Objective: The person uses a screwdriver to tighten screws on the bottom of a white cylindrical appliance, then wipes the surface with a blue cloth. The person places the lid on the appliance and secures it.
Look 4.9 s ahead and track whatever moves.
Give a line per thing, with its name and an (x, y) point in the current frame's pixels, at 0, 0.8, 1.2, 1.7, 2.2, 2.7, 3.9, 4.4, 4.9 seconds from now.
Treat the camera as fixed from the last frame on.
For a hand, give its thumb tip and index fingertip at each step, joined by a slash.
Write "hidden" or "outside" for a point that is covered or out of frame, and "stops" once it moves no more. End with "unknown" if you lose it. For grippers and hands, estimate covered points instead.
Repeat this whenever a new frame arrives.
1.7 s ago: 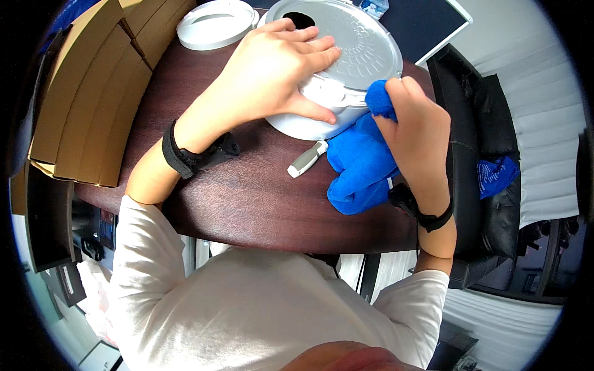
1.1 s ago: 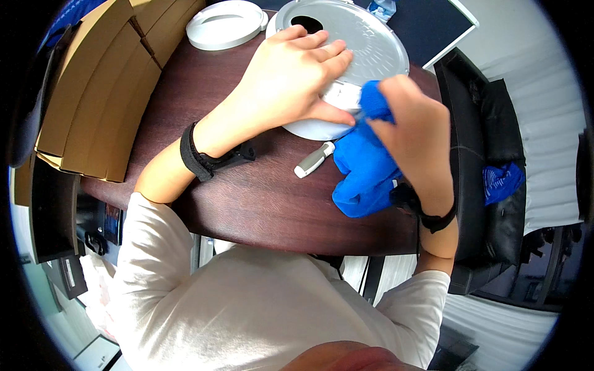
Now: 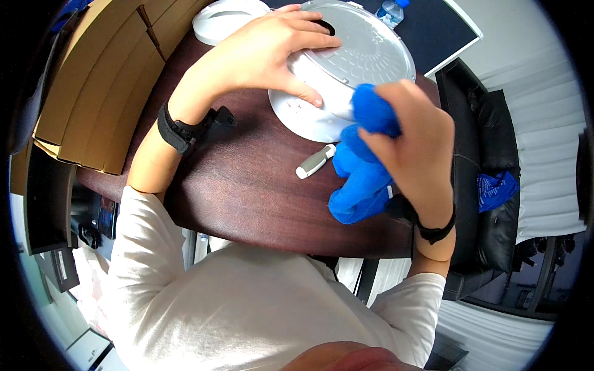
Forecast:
white rice cooker body: (340, 72) (352, 69) (347, 57) (352, 62) (347, 66) (361, 66) (349, 87) stops
white round lid with handle: (226, 19) (226, 19) (226, 19) (226, 19) (226, 19) (226, 19) (237, 21) (228, 5) outside
blue cloth: (362, 162) (361, 176) (328, 172) (378, 164) (432, 153) (398, 168) (402, 174) stops
left hand: (311, 96)/(338, 41) (320, 101)/(350, 53) (317, 82)/(328, 29) (331, 79)/(340, 32) (321, 70)/(333, 24) (357, 92)/(352, 53) (222, 21)/outside outside outside
right hand: (359, 130)/(376, 96) (395, 113)/(406, 100) (322, 79)/(342, 63) (430, 94)/(436, 90) (460, 122)/(467, 120) (382, 182)/(389, 168) (425, 181)/(417, 183) (427, 194)/(419, 196) (456, 140)/(453, 143)

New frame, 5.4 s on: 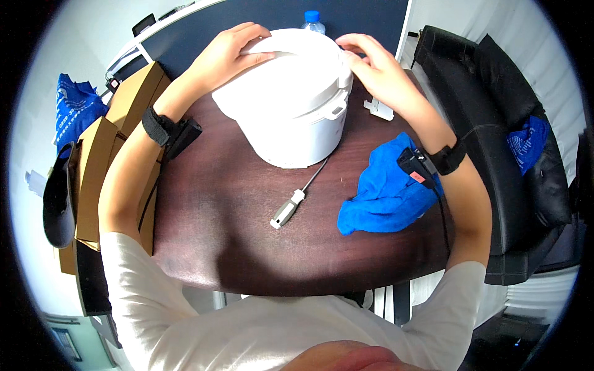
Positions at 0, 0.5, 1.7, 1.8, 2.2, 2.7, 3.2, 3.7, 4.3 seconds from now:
white rice cooker body: (297, 134) (297, 134) (297, 134) (297, 134) (297, 134) (284, 138) (289, 124) (289, 142) (291, 146)
white round lid with handle: (286, 74) (292, 78) (270, 78) (266, 79) (247, 85) (246, 94) (241, 91) (216, 114) (205, 120)
left hand: (272, 56)/(268, 37) (279, 61)/(276, 39) (249, 66)/(248, 47) (239, 64)/(242, 44) (215, 65)/(253, 67) (211, 112)/(229, 91) (208, 108)/(230, 87) (219, 113)/(218, 84) (230, 122)/(221, 84)
right hand: (343, 54)/(338, 42) (327, 72)/(330, 49) (339, 49)/(336, 35) (331, 54)/(336, 33) (291, 57)/(279, 36) (305, 48)/(297, 43) (279, 34)/(300, 40) (275, 42)/(292, 47) (298, 47)/(263, 51)

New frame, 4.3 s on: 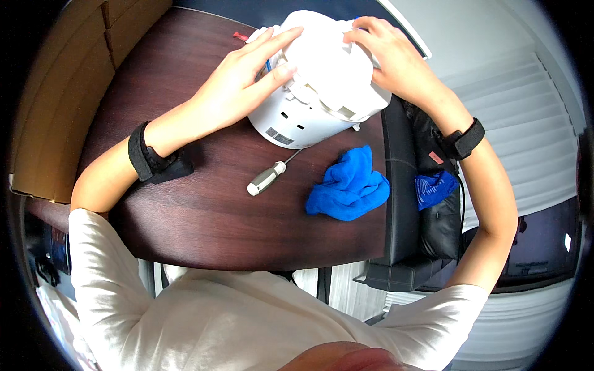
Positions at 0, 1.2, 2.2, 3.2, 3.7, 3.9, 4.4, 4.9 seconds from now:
white rice cooker body: (299, 119) (300, 118) (301, 120) (292, 114) (286, 108) (278, 112) stops
white round lid with handle: (332, 67) (332, 66) (326, 66) (321, 63) (315, 52) (316, 51) (314, 61) (313, 56)
left hand: (291, 70)/(298, 29) (286, 61)/(288, 22) (295, 107)/(308, 30) (279, 93)/(306, 44) (293, 94)/(305, 52) (288, 92)/(310, 53) (292, 87)/(305, 54) (287, 90)/(306, 52)
right hand: (371, 52)/(348, 33) (353, 47)/(350, 35) (352, 53)/(346, 36) (324, 128)/(356, 86) (312, 108)/(336, 71) (309, 105)/(332, 71) (309, 108)/(328, 76) (309, 106)/(336, 71)

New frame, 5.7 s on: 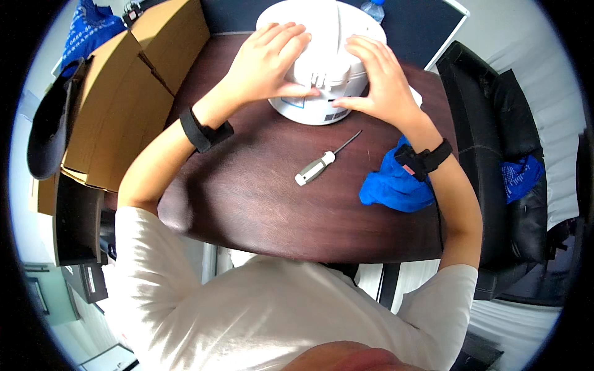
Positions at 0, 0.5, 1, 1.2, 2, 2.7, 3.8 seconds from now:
white rice cooker body: (316, 104) (312, 93) (303, 107) (305, 124) (303, 130) (305, 142) (268, 121)
white round lid with handle: (323, 41) (318, 36) (311, 51) (312, 62) (306, 67) (289, 70) (266, 63)
left hand: (312, 91)/(306, 34) (299, 15)/outside (286, 35)/(259, 15) (261, 44)/(245, 39) (241, 48)/(266, 41) (319, 130)/(309, 59) (218, 67)/(224, 62)
right hand: (335, 94)/(349, 45) (364, 9)/(355, 15) (338, 16)/(332, 20) (324, 18)/(319, 22) outside/(390, 27) outside/(371, 21) outside/(343, 30)

